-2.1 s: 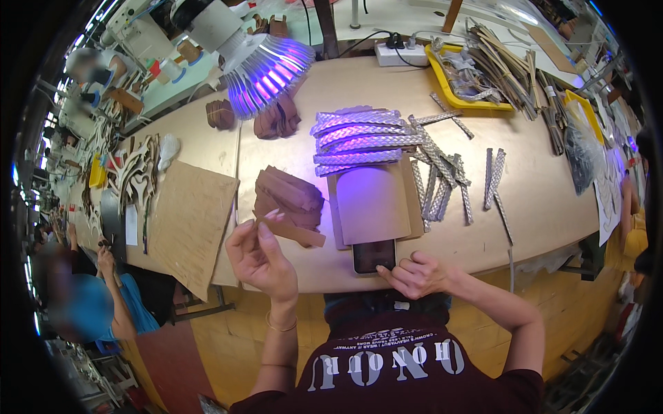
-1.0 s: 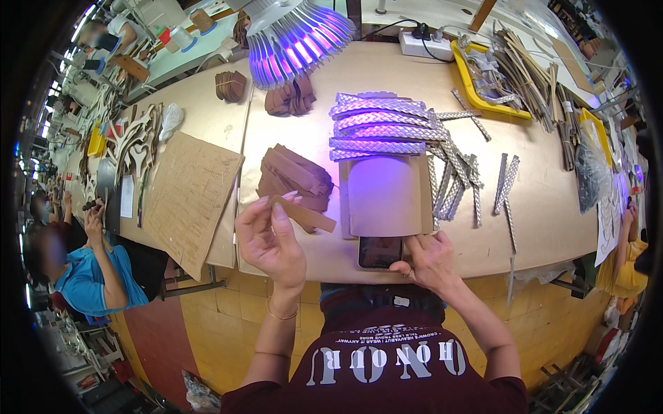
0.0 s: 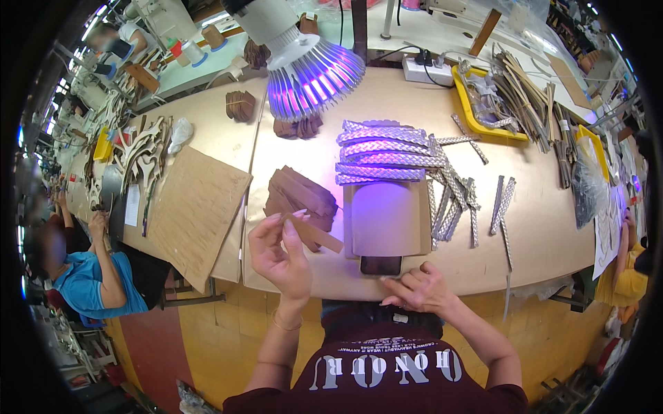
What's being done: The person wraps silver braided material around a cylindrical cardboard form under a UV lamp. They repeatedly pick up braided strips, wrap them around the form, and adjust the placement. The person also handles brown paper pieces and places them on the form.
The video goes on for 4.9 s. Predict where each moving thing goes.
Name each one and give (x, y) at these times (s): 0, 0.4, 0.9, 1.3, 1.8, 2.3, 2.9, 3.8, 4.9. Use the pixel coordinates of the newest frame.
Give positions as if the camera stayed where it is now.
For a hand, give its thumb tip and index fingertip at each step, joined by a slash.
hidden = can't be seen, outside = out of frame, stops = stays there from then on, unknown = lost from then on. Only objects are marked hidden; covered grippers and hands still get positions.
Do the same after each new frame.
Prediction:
brown paper strip: (315, 234) (379, 257) (397, 228) (392, 231) (390, 207) stops
brown paper strip: hidden hidden hidden hidden hidden hidden (262, 224) (389, 238) (388, 228)
left hand: (287, 226)/(277, 215) (352, 240)/(348, 231) (362, 246)/(355, 224) (364, 225)/(363, 219) (321, 194)/(318, 190) (325, 243)/(305, 236) (270, 246)/(263, 233) (358, 237)/(359, 239) (429, 307)/(438, 301)
right hand: (384, 302)/(387, 277) (397, 293)/(410, 251) (420, 245)/(429, 217) (427, 238)/(438, 211) (436, 213)/(447, 201) (350, 293)/(352, 285) (311, 272)/(306, 248) (425, 238)/(433, 245) (487, 232)/(495, 227)

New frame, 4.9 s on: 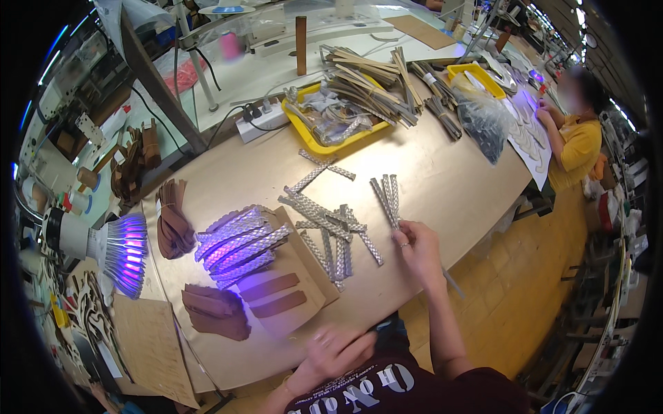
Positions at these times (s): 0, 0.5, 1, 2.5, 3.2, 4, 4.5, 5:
silver braided strip: hidden hidden (359, 220) (384, 286) (373, 292) (385, 294) (314, 314) (260, 307)
left hand: (366, 341)/(367, 335) (382, 226)/(366, 209) (368, 226)/(366, 216) (369, 301)/(366, 275) (384, 334)/(375, 308) (367, 328)/(365, 306) (263, 337)/(268, 318) (230, 311)/(237, 296)
right hand: (394, 235)/(401, 224) (402, 247)/(402, 234) (402, 244)/(397, 226) (404, 273)/(391, 261) (402, 277)/(403, 273) (399, 279)/(391, 272) (294, 305)/(297, 304) (241, 291)/(246, 291)

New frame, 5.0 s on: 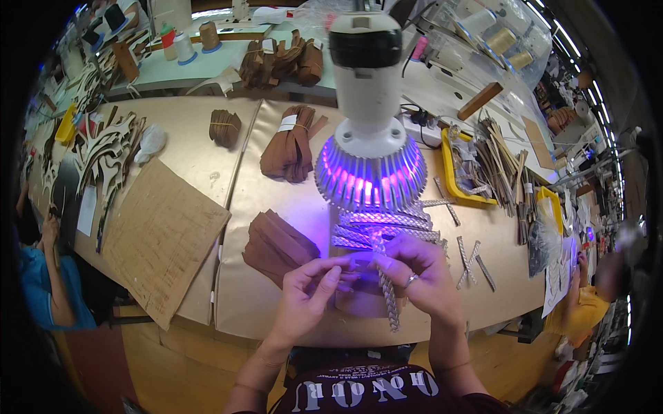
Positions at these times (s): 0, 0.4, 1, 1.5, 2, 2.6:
silver braided strip: (386, 284) (416, 274) (389, 276) (386, 276) stops
left hand: (338, 270)/(348, 259) (356, 272)/(353, 257) (361, 278)/(360, 266) (354, 278)/(348, 258) (354, 277)/(349, 257) (339, 273)/(333, 254)
right hand: (381, 261)/(377, 262) (415, 275)/(412, 266) (387, 277)/(390, 272) (384, 276)/(386, 271) (382, 276)/(385, 270) (379, 272)/(382, 268)

